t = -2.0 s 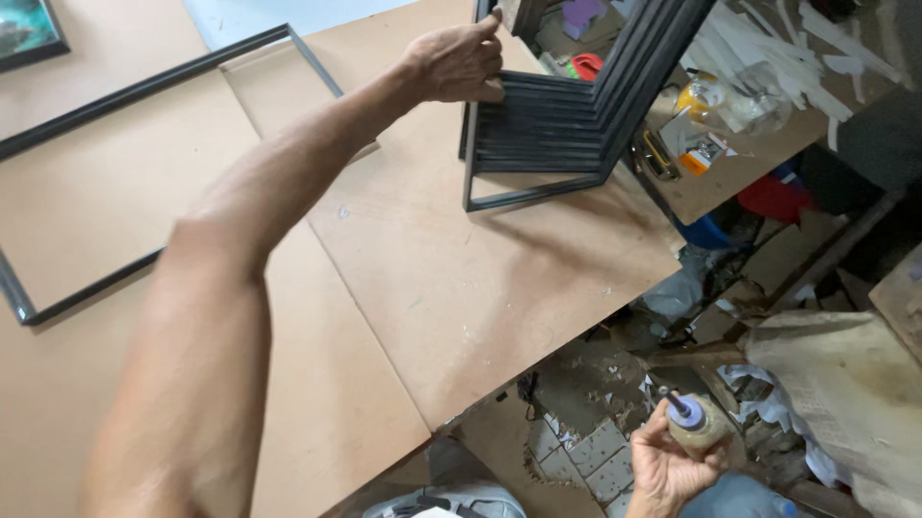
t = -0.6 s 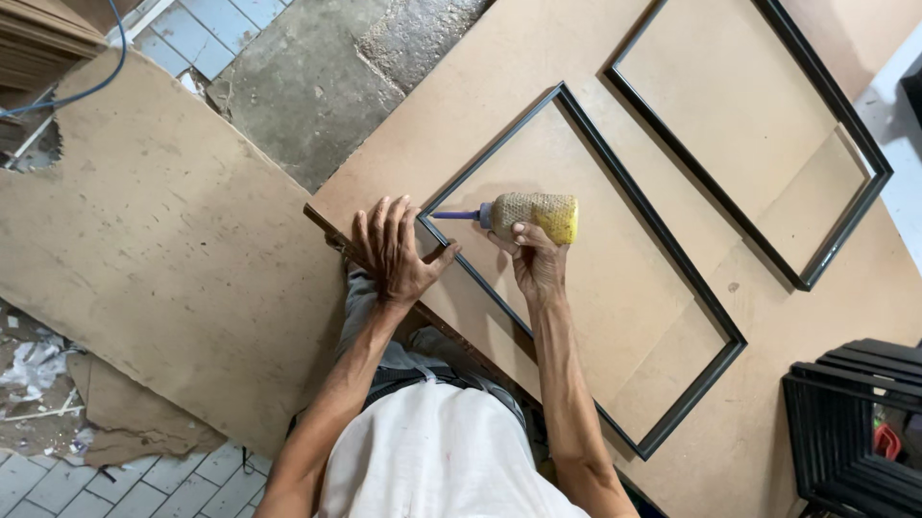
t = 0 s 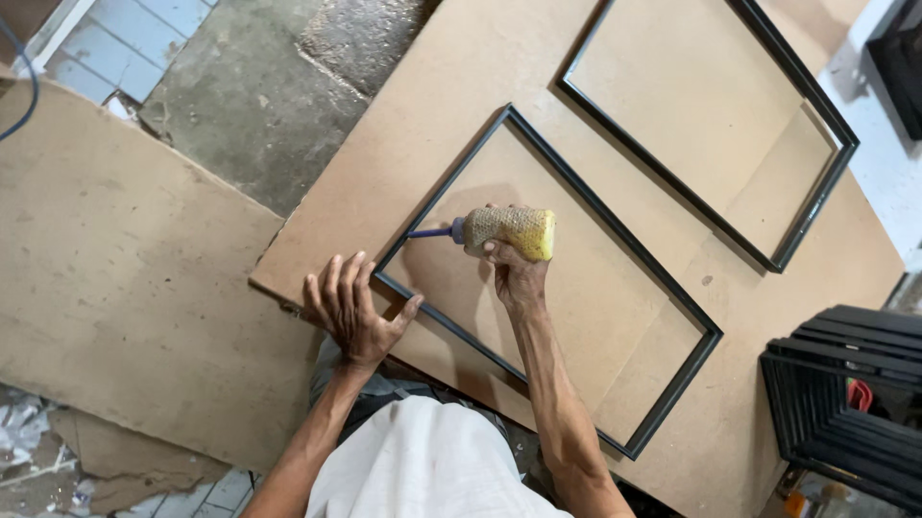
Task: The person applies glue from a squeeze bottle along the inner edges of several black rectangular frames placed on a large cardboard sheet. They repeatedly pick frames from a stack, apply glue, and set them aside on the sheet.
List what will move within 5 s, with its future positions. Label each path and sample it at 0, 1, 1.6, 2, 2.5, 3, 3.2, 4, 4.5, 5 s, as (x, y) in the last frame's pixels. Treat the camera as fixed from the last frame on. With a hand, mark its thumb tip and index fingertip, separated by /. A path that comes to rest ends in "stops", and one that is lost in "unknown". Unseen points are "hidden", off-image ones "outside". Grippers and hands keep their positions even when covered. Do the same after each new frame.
glue squeeze bottle with purple nozzle: (504, 232) (603, 219) (732, 378) (687, 388) (625, 517) (593, 397) (495, 298) (601, 416) outside outside
black rectangular frame: (547, 273) (547, 273) (547, 273) (547, 273) (547, 273) (547, 273) (547, 273) (532, 289) (720, 46) (720, 46)
left hand: (421, 298)/(369, 262) (402, 291)/(351, 256) (337, 267)/(290, 240) (332, 271)/(283, 247) (353, 283)/(302, 247) (372, 278)/(314, 241) (397, 310)/(335, 248) (457, 356)/(469, 308) (694, 307)/(720, 304) (894, 337)/(892, 335)
right hand: (489, 248)/(512, 210) (572, 213)/(625, 198) (716, 361)/(744, 366) (669, 374)/(715, 373) (607, 504)/(649, 502) (568, 414)/(591, 380) (469, 322)/(493, 280) (588, 420)/(602, 407) outside outside

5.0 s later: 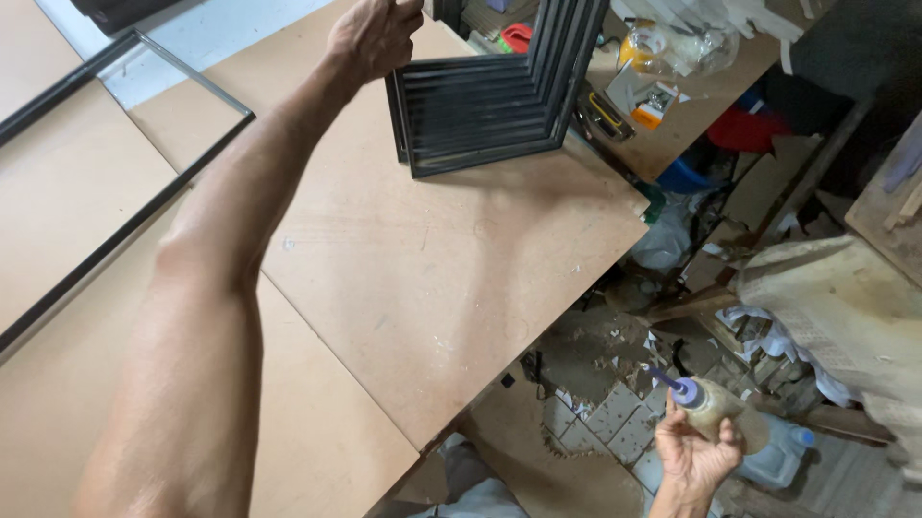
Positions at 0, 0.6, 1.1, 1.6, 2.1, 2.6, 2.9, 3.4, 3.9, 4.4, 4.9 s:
glue squeeze bottle with purple nozzle: (719, 411) (694, 301) (266, 353) (124, 489) (149, 516) (70, 419) (25, 436) (217, 325) (389, 206) (426, 350) (429, 365)
black rectangular frame: (490, 72) (123, 330) (193, 427) (206, 453) stops
left hand: (375, 50)/(378, 49) (290, 417)/(284, 405) (244, 497)/(191, 506) outside outside outside outside outside outside outside outside
right hand: (724, 428)/(715, 385) (692, 321)/(675, 302) (272, 368)/(275, 350) (145, 494)/(133, 496) outside/(139, 503) (89, 440)/(48, 403) (29, 462)/outside (212, 347)/(198, 305) (368, 222)/(379, 191) (418, 353)/(410, 320) (417, 388)/(416, 346)

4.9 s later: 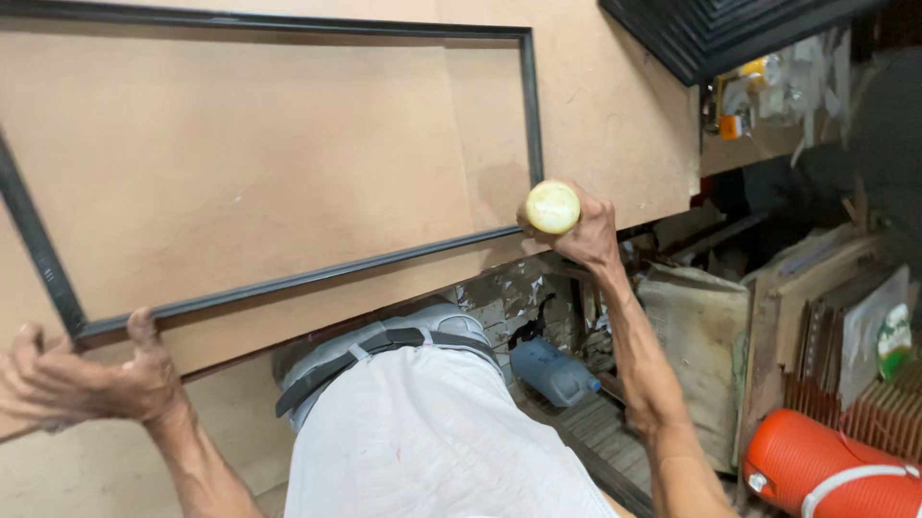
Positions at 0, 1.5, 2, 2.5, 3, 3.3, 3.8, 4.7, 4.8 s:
glue squeeze bottle with purple nozzle: (550, 210) (621, 220) (646, 302) (670, 324) (698, 262) (667, 181) (305, 106) (156, 142) (144, 106)
black rectangular frame: (285, 161) (270, 60) outside stops
black rectangular frame: hidden hidden hidden outside outside (304, 90) (278, 108) (264, 127) (264, 127)
left hand: (149, 328)/(74, 338) (374, 161)/(368, 122) outside outside outside (384, 211)/(370, 192) (190, 247)/(64, 275) (211, 254)/(71, 294) (213, 257)/(70, 295)
right hand: (526, 222)/(546, 189) (617, 229)/(621, 236) (646, 310)/(649, 291) (671, 331)/(670, 308) (690, 275)/(691, 252) (662, 199)/(661, 181) (309, 130)/(305, 107) (169, 170)/(137, 119) (152, 143)/(127, 78)

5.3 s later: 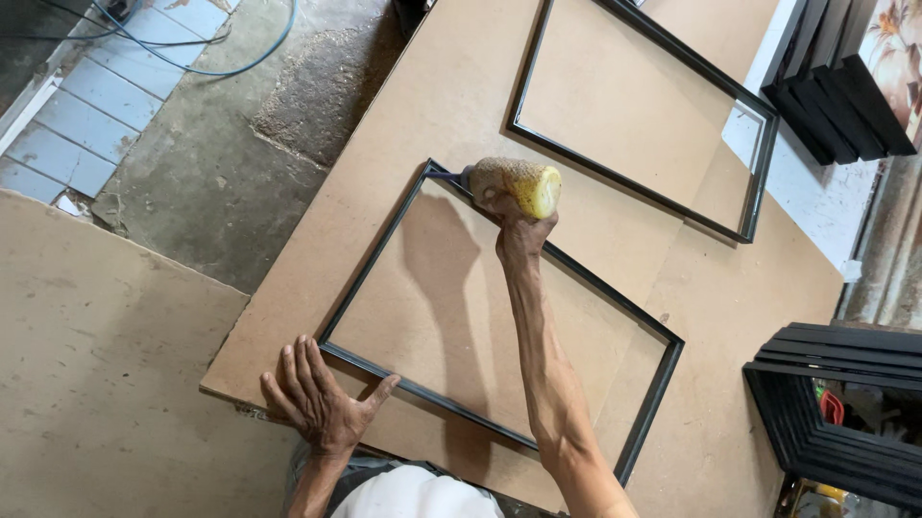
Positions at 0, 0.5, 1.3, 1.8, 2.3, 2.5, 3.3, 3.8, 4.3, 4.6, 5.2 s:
glue squeeze bottle with purple nozzle: (511, 187) (546, 244) (721, 385) (663, 448) outside (627, 482) (371, 279) (594, 445) outside outside outside
black rectangular frame: (504, 319) (504, 319) (504, 319) (504, 319) (504, 319) (504, 319) (504, 319) (504, 319) (527, 317) (561, 247) (592, 176)
left hand: (394, 382)/(309, 342) (382, 372)/(296, 333) (321, 348)/(232, 315) (343, 366)/(255, 328) (338, 374)/(253, 326) (353, 372)/(263, 326) (389, 380)/(291, 335) (364, 377)/(271, 333) (453, 382)/(463, 332) (496, 306)/(518, 263) (725, 331)/(757, 333)
right hand: (497, 196)/(515, 175) (519, 244)/(559, 222) (705, 373)/(725, 374) (647, 440)/(683, 432) outside/(653, 511) (606, 487)/(628, 466) (356, 308)/(367, 263) (578, 456)/(591, 436) outside outside outside

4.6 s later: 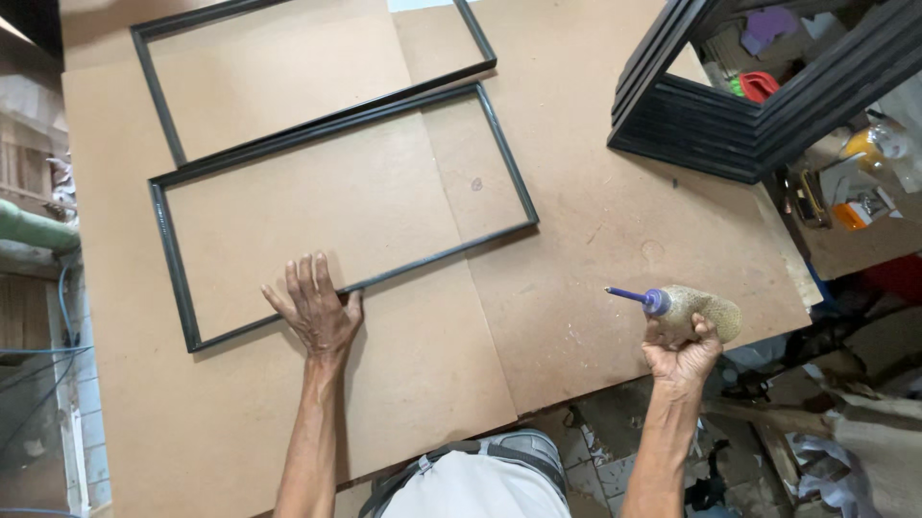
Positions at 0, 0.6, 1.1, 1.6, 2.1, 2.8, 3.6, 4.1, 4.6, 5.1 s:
glue squeeze bottle with purple nozzle: (691, 312) (754, 388) (829, 474) (851, 431) (674, 262) (287, 339) (279, 307) (247, 231) (381, 217) (571, 176)
black rectangular frame: (343, 213) (311, 140) stops
black rectangular frame: hidden hidden (725, 100) (468, 134) (367, 312) (339, 323) stops
left hand: (360, 297)/(320, 257) (531, 135)/(552, 110) (674, 39)/(669, 36) (487, 276)/(495, 264) (422, 398)/(417, 377) (261, 422)/(208, 443) (271, 432)/(225, 449) (273, 434)/(225, 450) (265, 435)/(213, 450) (252, 442)/(213, 459)
right hand: (700, 318)/(704, 323) (772, 398)/(753, 368) (844, 484)/(828, 443) (858, 450)/(843, 408) (676, 281)/(665, 246) (294, 355)/(278, 325) (286, 326)/(267, 287) (247, 251)/(237, 211) (363, 232)/(372, 195) (545, 186)/(565, 164)

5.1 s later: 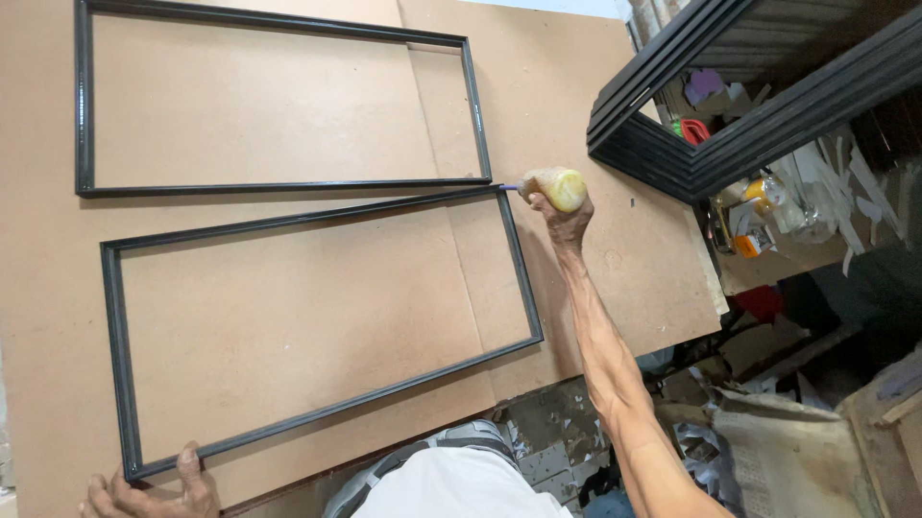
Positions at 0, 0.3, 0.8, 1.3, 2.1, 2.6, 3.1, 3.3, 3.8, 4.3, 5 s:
glue squeeze bottle with purple nozzle: (555, 189) (491, 238) (542, 386) (376, 351) (417, 348) (607, 320) (637, 324) (627, 327) (674, 403) (688, 434) (712, 350)
black rectangular frame: (324, 319) (324, 319) (324, 319) (324, 319) (324, 319) (349, 313) (322, 228) (274, 152) (289, 140) stops
black rectangular frame: hidden hidden hidden hidden hidden hidden hidden hidden hidden (695, 140) (359, 319)
left hand: (190, 447)/(132, 470) (190, 454)/(127, 476) (193, 468)/(131, 486) (258, 447)/(135, 471) (255, 447)/(123, 474) (380, 411)/(358, 361) (336, 310)/(324, 301) (328, 241)/(311, 203) (658, 66)/(682, 56) (655, 70)/(668, 66) (404, 414)/(416, 392)
right hand: (530, 195)/(549, 177) (477, 245)/(492, 215) (531, 390)/(539, 352) (380, 375)/(364, 338) (405, 369)/(403, 341) (605, 329)/(611, 333) (637, 328)/(638, 329) (635, 332)/(632, 331) (680, 408)/(673, 384) (699, 449)/(697, 436) (718, 354)/(702, 336)

